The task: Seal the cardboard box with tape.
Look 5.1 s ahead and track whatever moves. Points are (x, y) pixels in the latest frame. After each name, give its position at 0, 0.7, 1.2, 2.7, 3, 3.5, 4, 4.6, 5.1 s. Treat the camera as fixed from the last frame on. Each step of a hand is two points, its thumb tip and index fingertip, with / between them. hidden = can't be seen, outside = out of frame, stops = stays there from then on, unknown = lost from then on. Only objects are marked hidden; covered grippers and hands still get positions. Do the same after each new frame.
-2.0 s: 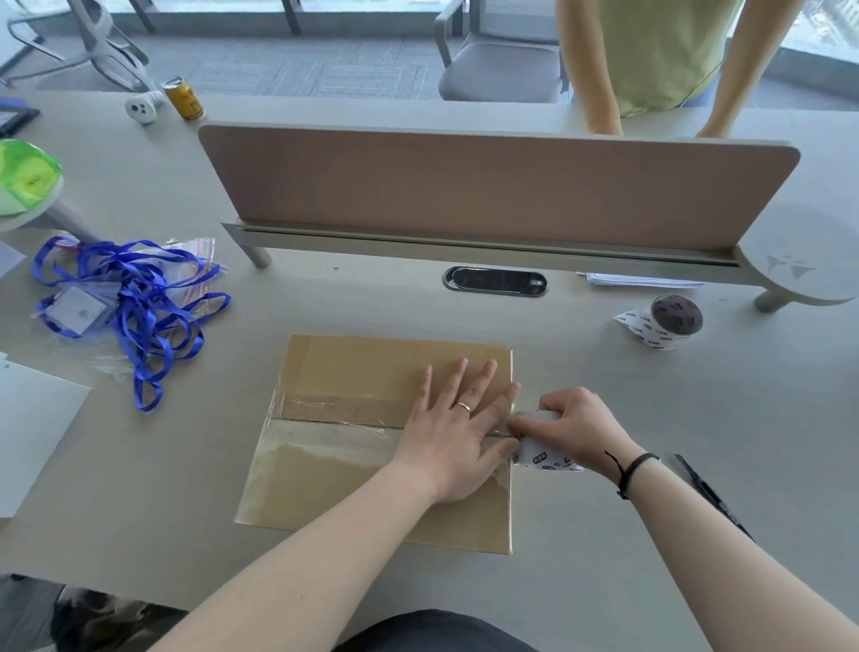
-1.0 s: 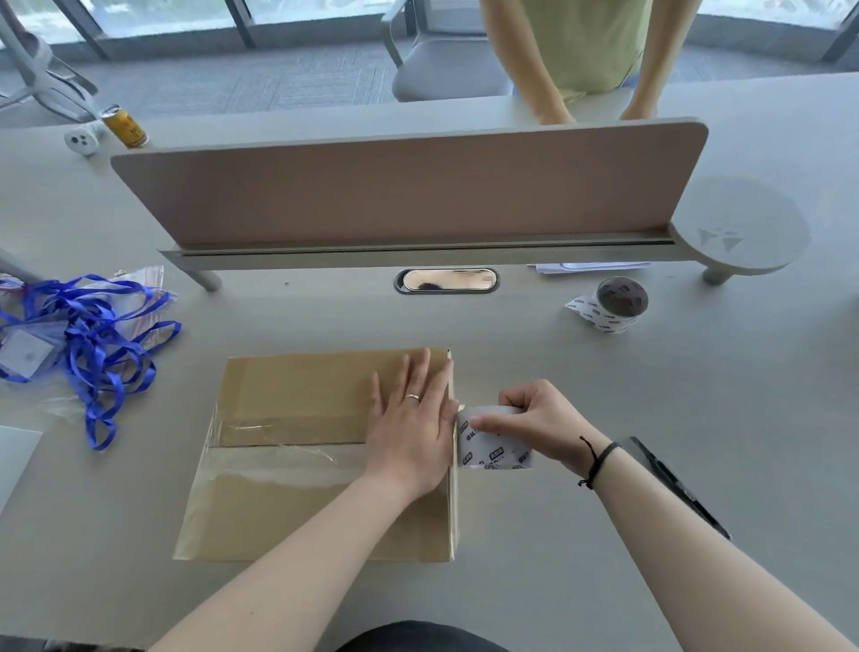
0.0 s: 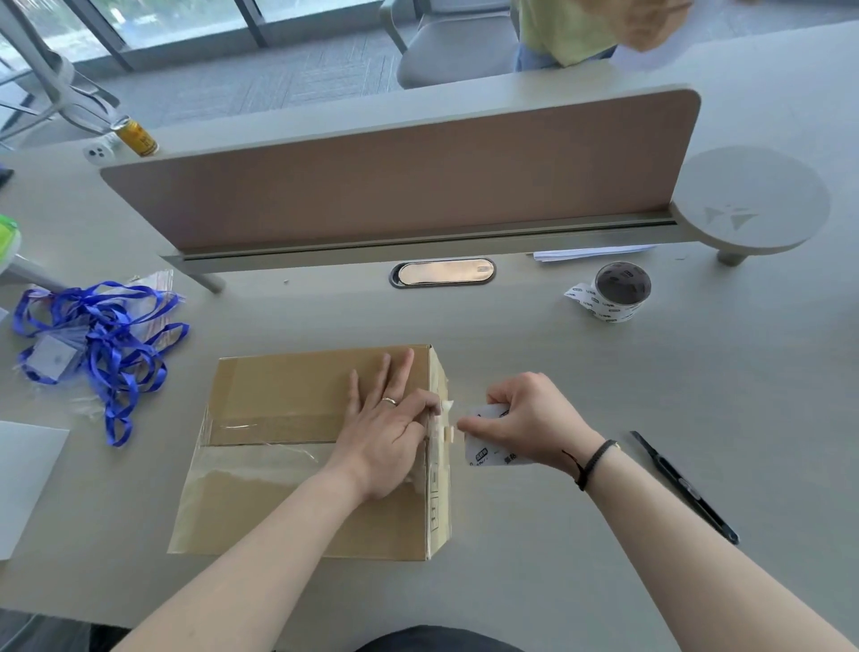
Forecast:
brown cardboard box: (314, 452) (314, 452) (316, 450) (311, 458) (307, 462) (299, 463) (285, 459) (303, 462) (311, 471)
roll of clear tape with printed white core: (498, 436) (499, 436) (499, 440) (461, 473) (450, 492) (447, 487) (447, 494) (480, 504) (490, 512)
left hand: (417, 416)/(437, 415) (422, 420)/(454, 415) (436, 427)/(431, 427) (416, 455)/(433, 365) (411, 481)/(427, 377) (407, 445)/(428, 377) (409, 490)/(430, 388) (415, 461)/(428, 388) (480, 564)/(471, 557)
right hand: (459, 419)/(518, 418) (462, 423)/(523, 409) (466, 427)/(525, 413) (437, 462)/(496, 451) (434, 477)/(493, 473) (438, 487)/(475, 493) (437, 489)/(486, 486) (450, 493)/(491, 490) (475, 493)/(514, 498)

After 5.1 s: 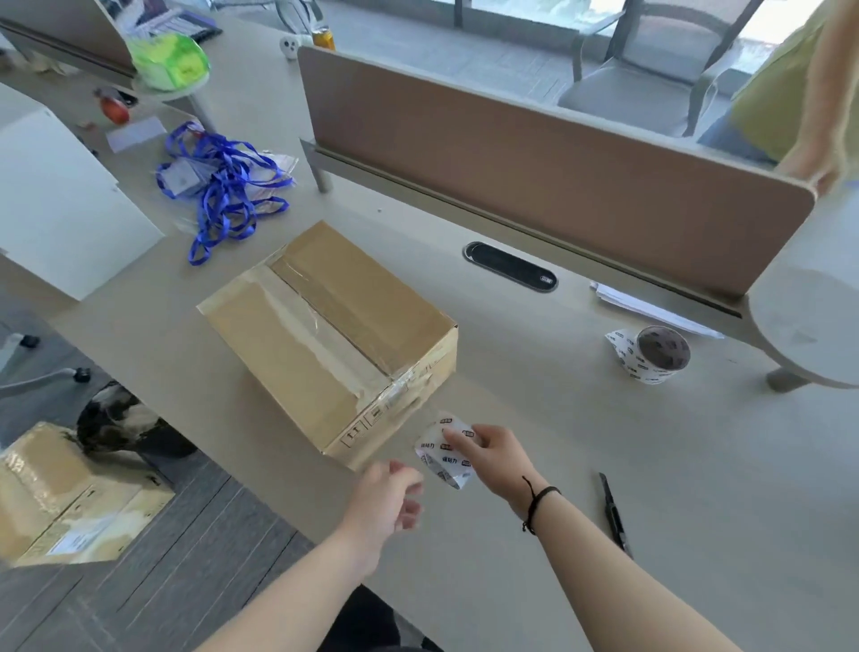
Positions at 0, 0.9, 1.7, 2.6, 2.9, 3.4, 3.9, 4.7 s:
roll of clear tape with printed white core: (448, 450) (454, 446) (458, 450) (460, 450) (458, 453) (453, 488) (510, 476) (748, 454)
black utility knife: (615, 516) (620, 530) (476, 397) (424, 365) (450, 347) (523, 425) (538, 496) (547, 497)
left hand: (419, 481)/(415, 475) (441, 448)/(433, 423) (435, 430)/(434, 432) (435, 431)/(433, 434) (433, 433)/(431, 436) (437, 462)/(435, 462) (512, 442)/(510, 445) (784, 408)/(780, 399)
right hand: (445, 429)/(474, 452) (609, 544)/(636, 546) (477, 395)/(464, 394) (411, 366)/(437, 367) (439, 343)/(462, 343) (512, 429)/(513, 437) (544, 461)/(544, 468) (794, 413)/(785, 414)

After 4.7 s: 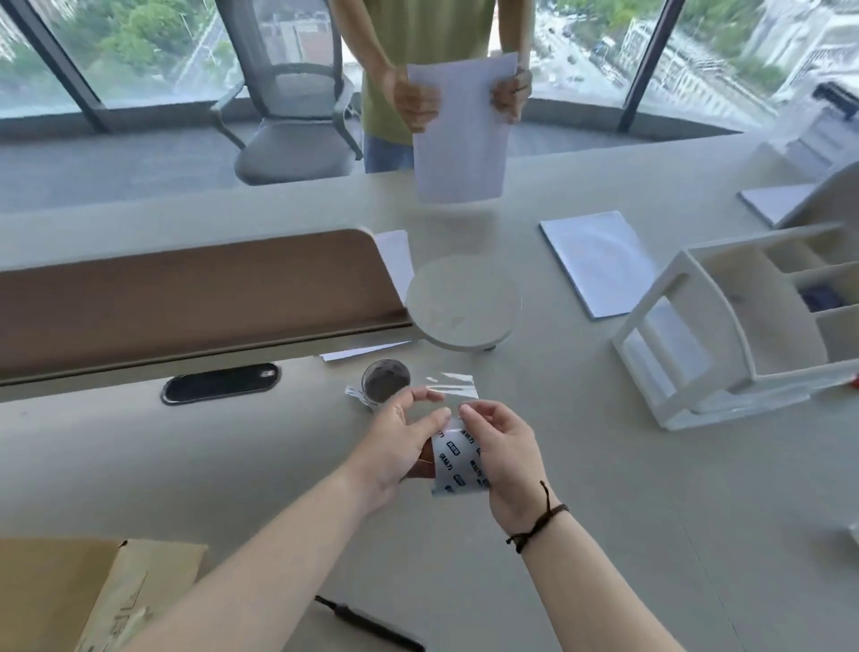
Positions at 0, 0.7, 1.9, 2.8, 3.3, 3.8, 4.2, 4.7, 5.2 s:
brown cardboard box: (74, 605) (74, 605) (74, 605) (74, 605) (74, 605) (74, 605) (74, 605) (148, 570) (176, 563)
roll of clear tape with printed white core: (458, 458) (473, 401) (466, 396) (465, 380) (465, 371) stops
left hand: (450, 410)/(447, 401) (464, 346)/(464, 351) (463, 326)/(466, 361) (461, 328)/(452, 361) (399, 396)/(400, 423) (248, 507)/(252, 493) outside outside outside
right hand: (459, 408)/(457, 411) (478, 347)/(475, 362) (473, 327)/(473, 369) (473, 326)/(492, 349) (435, 391)/(446, 408) (264, 504)/(310, 492) (33, 627)/(159, 575) outside/(94, 635) (74, 606)/(92, 613)

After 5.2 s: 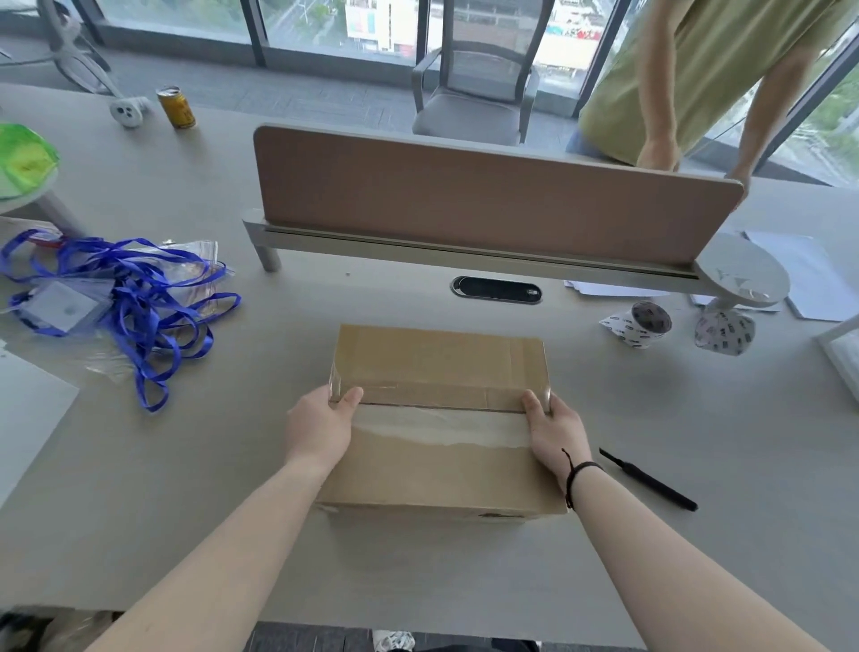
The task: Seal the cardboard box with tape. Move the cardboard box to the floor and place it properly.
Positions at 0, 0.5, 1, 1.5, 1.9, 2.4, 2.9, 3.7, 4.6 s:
brown cardboard box: (440, 419) (441, 417) (442, 418) (439, 418) (435, 420) (429, 425) (429, 421) (427, 440) (584, 596)
left hand: (354, 388)/(351, 407) (338, 391)/(333, 387) (331, 393)/(348, 402) (359, 436)/(351, 437) (365, 437)/(300, 405) (436, 444)/(432, 396) (405, 447)/(370, 388) (352, 483)/(333, 452) outside
right hand: (527, 392)/(520, 404) (546, 390)/(543, 430) (542, 404)/(546, 447) (526, 441)/(522, 456) (528, 444)/(561, 424) (465, 439)/(463, 394) (507, 442)/(519, 396) (491, 514)/(508, 492) outside

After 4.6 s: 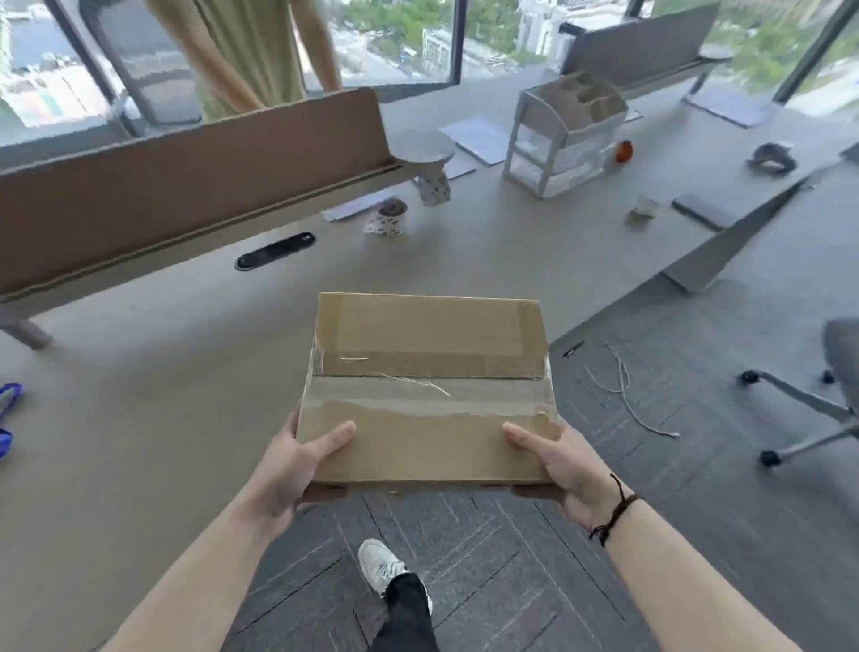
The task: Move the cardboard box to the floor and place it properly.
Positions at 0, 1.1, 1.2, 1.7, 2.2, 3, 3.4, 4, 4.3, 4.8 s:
brown cardboard box: (429, 390) outside outside outside outside outside outside outside outside outside
left hand: (357, 426)/(339, 400) outside outside outside outside outside outside outside outside outside
right hand: (502, 429)/(514, 412) outside outside outside outside outside outside outside outside outside

